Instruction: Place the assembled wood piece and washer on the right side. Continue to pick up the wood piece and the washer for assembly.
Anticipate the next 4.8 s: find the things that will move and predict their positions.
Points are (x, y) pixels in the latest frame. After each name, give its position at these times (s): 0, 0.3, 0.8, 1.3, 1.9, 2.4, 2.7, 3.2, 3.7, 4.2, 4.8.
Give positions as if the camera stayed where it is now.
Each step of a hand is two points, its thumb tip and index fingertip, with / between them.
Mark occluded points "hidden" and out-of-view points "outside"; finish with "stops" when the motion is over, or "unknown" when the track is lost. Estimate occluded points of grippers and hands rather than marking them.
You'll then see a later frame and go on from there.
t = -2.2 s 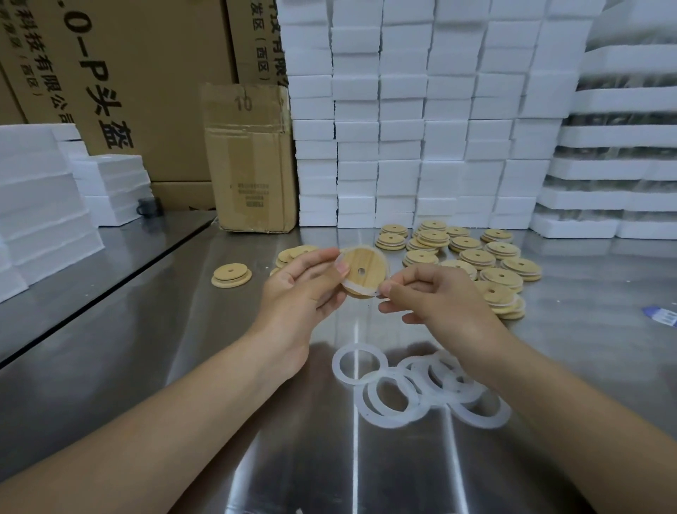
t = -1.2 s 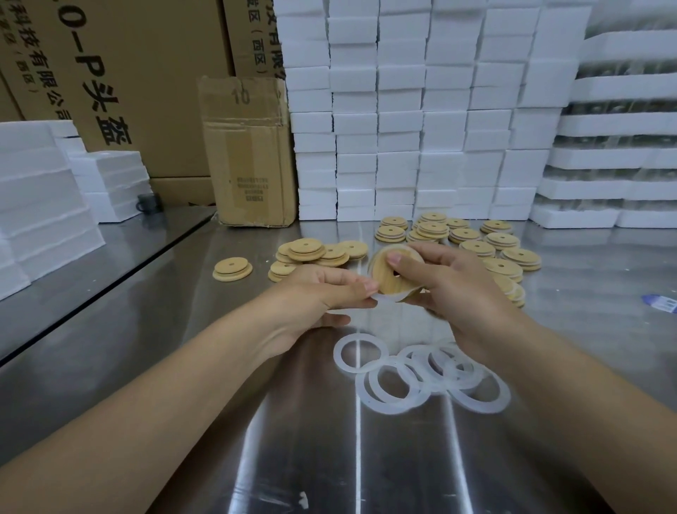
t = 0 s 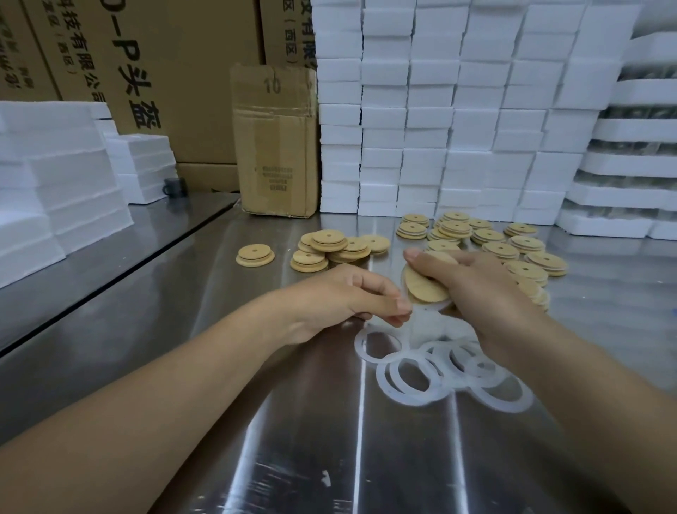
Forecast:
round wooden lid with hole: (429, 278) (428, 277) (479, 244) (541, 245) (486, 238) stops
translucent silicone washer: (428, 281) (427, 279) (475, 247) hidden hidden hidden hidden hidden hidden hidden hidden
round wooden lid with hole: (329, 240) (329, 240) (329, 240) (329, 240) (329, 240) (332, 237) (324, 235) (319, 249) (317, 252) (366, 270) (387, 292)
translucent silicone washer: (382, 343) (382, 343) (382, 343) (382, 343) (382, 343) (382, 343) (382, 343) (382, 343) (381, 344) (384, 304) (397, 308)
left hand: (410, 302)/(407, 308) (414, 296)/(412, 309) (396, 283)/(399, 289) (391, 290)/(399, 297) (391, 293)/(400, 299) (339, 263)/(351, 251) (327, 271)/(312, 237) (320, 271)/(307, 258) (334, 251)/(315, 235) (377, 288)/(372, 257) (387, 298)/(400, 258)
right hand: (406, 246)/(409, 275) (411, 241)/(404, 263) (463, 232)/(482, 227) (531, 240)/(535, 248) (527, 238)/(513, 230) (472, 271)/(470, 269) (444, 285)/(440, 280) (439, 288)/(438, 278) (384, 327)/(378, 320) (393, 286)/(396, 291) (403, 279)/(406, 288)

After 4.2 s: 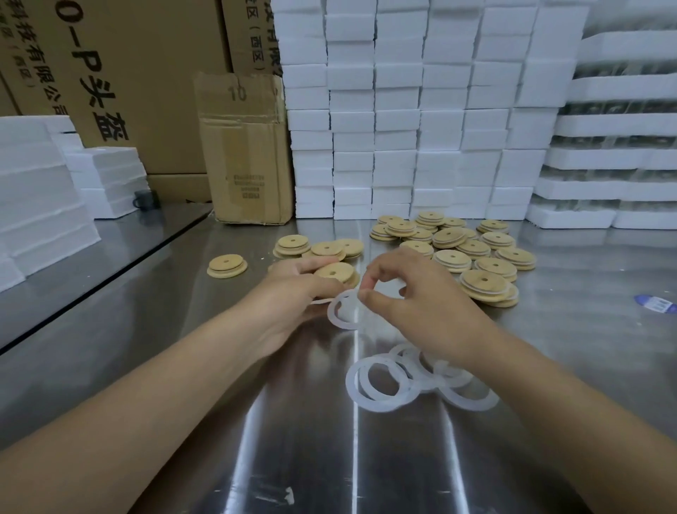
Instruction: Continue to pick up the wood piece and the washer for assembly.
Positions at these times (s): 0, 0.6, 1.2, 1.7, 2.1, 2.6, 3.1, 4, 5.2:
round wooden lid with hole: (335, 276) (357, 297) (360, 296) (361, 297) (360, 296) (367, 297) (371, 294) (374, 294) (371, 277)
translucent silicone washer: (351, 309) (366, 312) (362, 298) (363, 298) (363, 295) (367, 297) (372, 292) (373, 296) (372, 277)
left hand: (347, 294)/(342, 262) (358, 302)/(369, 262) (356, 284)/(367, 262) (351, 279)/(372, 262) (348, 279)/(370, 263) (361, 286)/(370, 258) (353, 284)/(347, 288) (352, 305)/(346, 306) (361, 294)/(353, 311)
right hand: (360, 291)/(363, 295) (371, 283)/(374, 291) (373, 276)/(374, 280) (378, 276)/(378, 280) (382, 290)/(389, 298) (373, 288)/(376, 264) (376, 289)/(380, 279) (381, 290)/(383, 282) (377, 275)/(385, 271)

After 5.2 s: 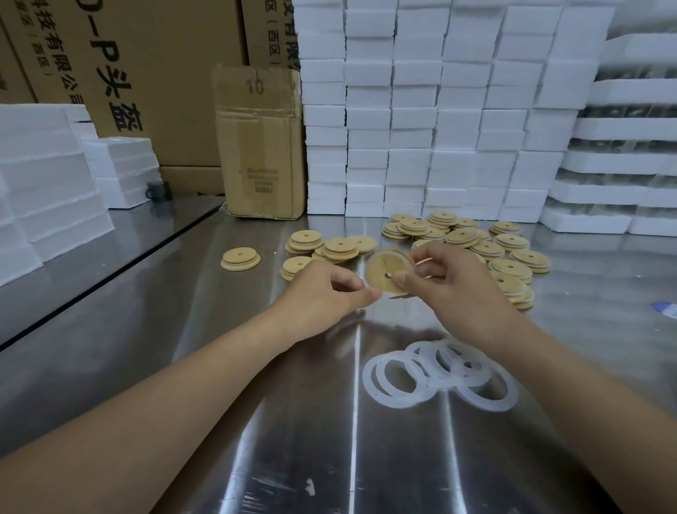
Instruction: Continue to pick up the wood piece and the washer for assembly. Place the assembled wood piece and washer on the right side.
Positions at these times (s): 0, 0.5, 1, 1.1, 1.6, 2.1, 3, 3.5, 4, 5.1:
round wooden lid with hole: (389, 273) (411, 268) (401, 266) (400, 261) (415, 248) (498, 270) (507, 270) stops
translucent silicone washer: (389, 273) (411, 269) (400, 268) (400, 262) (414, 250) (498, 273) (504, 274) stops
round wooden lid with hole: (240, 259) (240, 259) (240, 259) (240, 259) (240, 259) (240, 259) (256, 255) (269, 240) (346, 234) (392, 273)
translucent silicone washer: (402, 377) (402, 377) (402, 377) (402, 377) (402, 377) (402, 377) (402, 377) (387, 373) hidden (392, 272)
left hand: (376, 290)/(369, 307) (390, 296)/(387, 300) (372, 262)/(374, 269) (371, 257)/(377, 260) (361, 253)/(369, 256) (309, 277)/(312, 269) (270, 270)/(268, 251) (279, 242)/(270, 239) (352, 267)/(340, 220) (378, 267)/(393, 248)
right hand: (394, 272)/(403, 268) (409, 252)/(410, 273) (400, 254)/(394, 265) (401, 251)/(390, 258) (393, 269)/(415, 228) (479, 270)/(511, 266) (371, 344)/(365, 339) (374, 335)/(377, 337) (394, 270)/(386, 267) (412, 255)/(410, 258)

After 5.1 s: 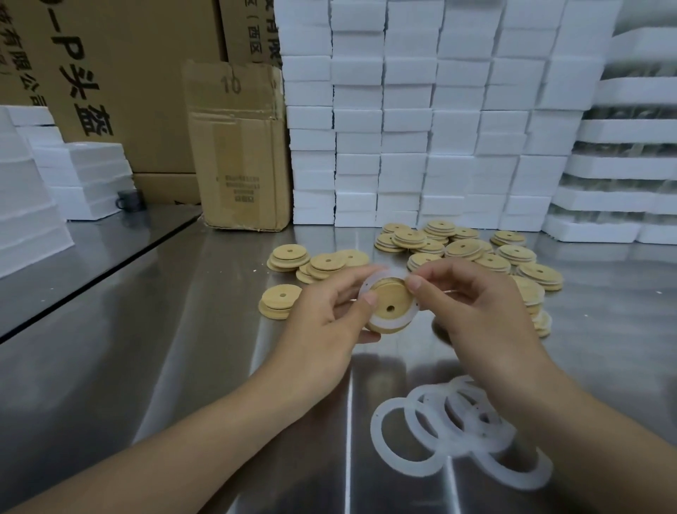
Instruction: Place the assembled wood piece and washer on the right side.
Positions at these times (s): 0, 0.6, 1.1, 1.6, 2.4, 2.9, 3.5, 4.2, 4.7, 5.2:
round wooden lid with hole: (389, 305) (374, 297) (383, 303) (388, 308) (382, 348) (365, 326) (376, 335) (351, 325) (459, 239) (578, 279)
translucent silicone washer: (389, 300) (379, 294) (384, 293) (390, 297) (380, 338) (366, 318) (375, 330) (351, 326) (456, 241) (576, 281)
left hand: (371, 293)/(389, 270) (356, 284)/(369, 262) (364, 287)/(374, 261) (382, 305)/(378, 287) (372, 295)/(384, 306) (351, 281)/(365, 286) (366, 297)/(372, 298) (352, 282)/(360, 276) (361, 281)/(367, 270) (346, 276)/(363, 276)
right hand: (413, 279)/(411, 284) (406, 288)/(407, 294) (405, 296)/(397, 301) (423, 278)/(418, 288) (395, 300)/(391, 313) (392, 305)/(397, 321) (413, 284)/(408, 301) (358, 372)/(375, 308) (438, 269)/(472, 210) (543, 278)/(572, 296)

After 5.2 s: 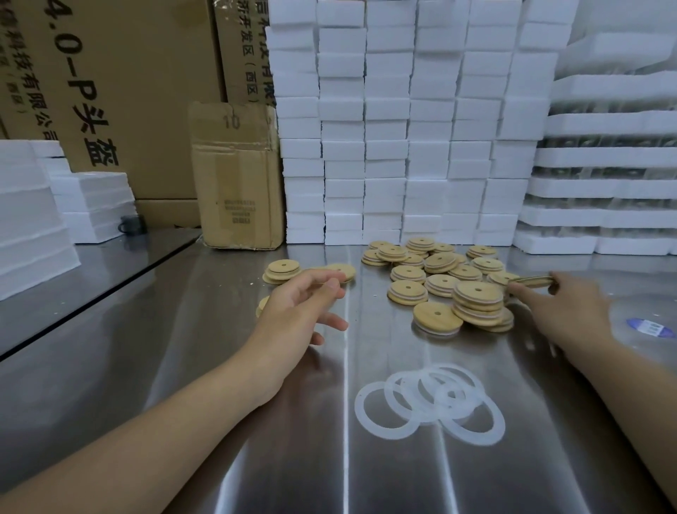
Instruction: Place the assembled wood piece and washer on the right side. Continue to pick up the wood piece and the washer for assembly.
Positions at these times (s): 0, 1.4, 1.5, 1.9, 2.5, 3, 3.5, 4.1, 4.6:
round wooden lid with hole: (532, 281) (479, 294) stops
translucent silicone washer: (532, 283) (479, 297) stops
round wooden lid with hole: (263, 307) (292, 316) (298, 318) (318, 325) (320, 323) (349, 329) (358, 325) stops
translucent silicone washer: (387, 410) (387, 410) (387, 410) (391, 413) (369, 402) (364, 354) (359, 322) stops
left hand: (332, 280)/(347, 279) (308, 317)/(303, 306) (317, 321)/(313, 308) (342, 331)/(338, 308) (344, 327)/(328, 309) (335, 289)/(357, 298) (352, 322)/(364, 293) (343, 318)/(357, 291) (350, 332)/(356, 282)
right hand: (505, 282)/(532, 298) (370, 366)/(354, 373) (359, 384)/(351, 383) (362, 390)/(361, 384) (355, 368)/(347, 367) (367, 324)/(364, 316) (375, 302)/(371, 295) (380, 306)/(377, 308) (372, 311)/(374, 312)

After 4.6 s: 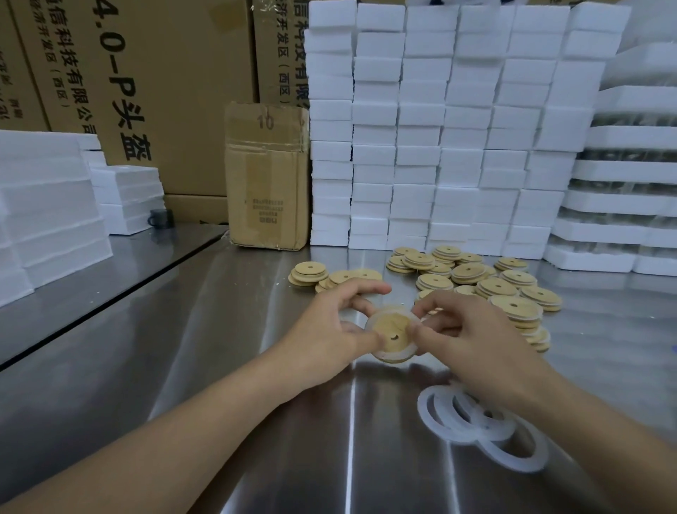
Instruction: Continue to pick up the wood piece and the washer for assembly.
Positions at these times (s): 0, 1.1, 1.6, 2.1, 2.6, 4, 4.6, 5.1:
round wooden lid with hole: (394, 335) (375, 317) (364, 296) (376, 352) (361, 313) (375, 325) (372, 312) (370, 316)
translucent silicone washer: (394, 333) (378, 313) (366, 298) (378, 351) (364, 317) (377, 330) (372, 317) (371, 320)
left hand: (381, 341)/(390, 291) (369, 287)/(383, 285) (357, 278)/(355, 270) (395, 314)/(403, 324) (366, 272)/(371, 279) (390, 291)/(400, 296) (381, 281)/(386, 274) (389, 294)/(391, 288)
right hand: (406, 322)/(409, 322) (403, 306)/(408, 325) (383, 333)/(398, 357) (390, 332)/(411, 359) (403, 306)/(416, 339) (390, 311)/(405, 343) (388, 311)/(395, 299) (381, 324)/(385, 296)

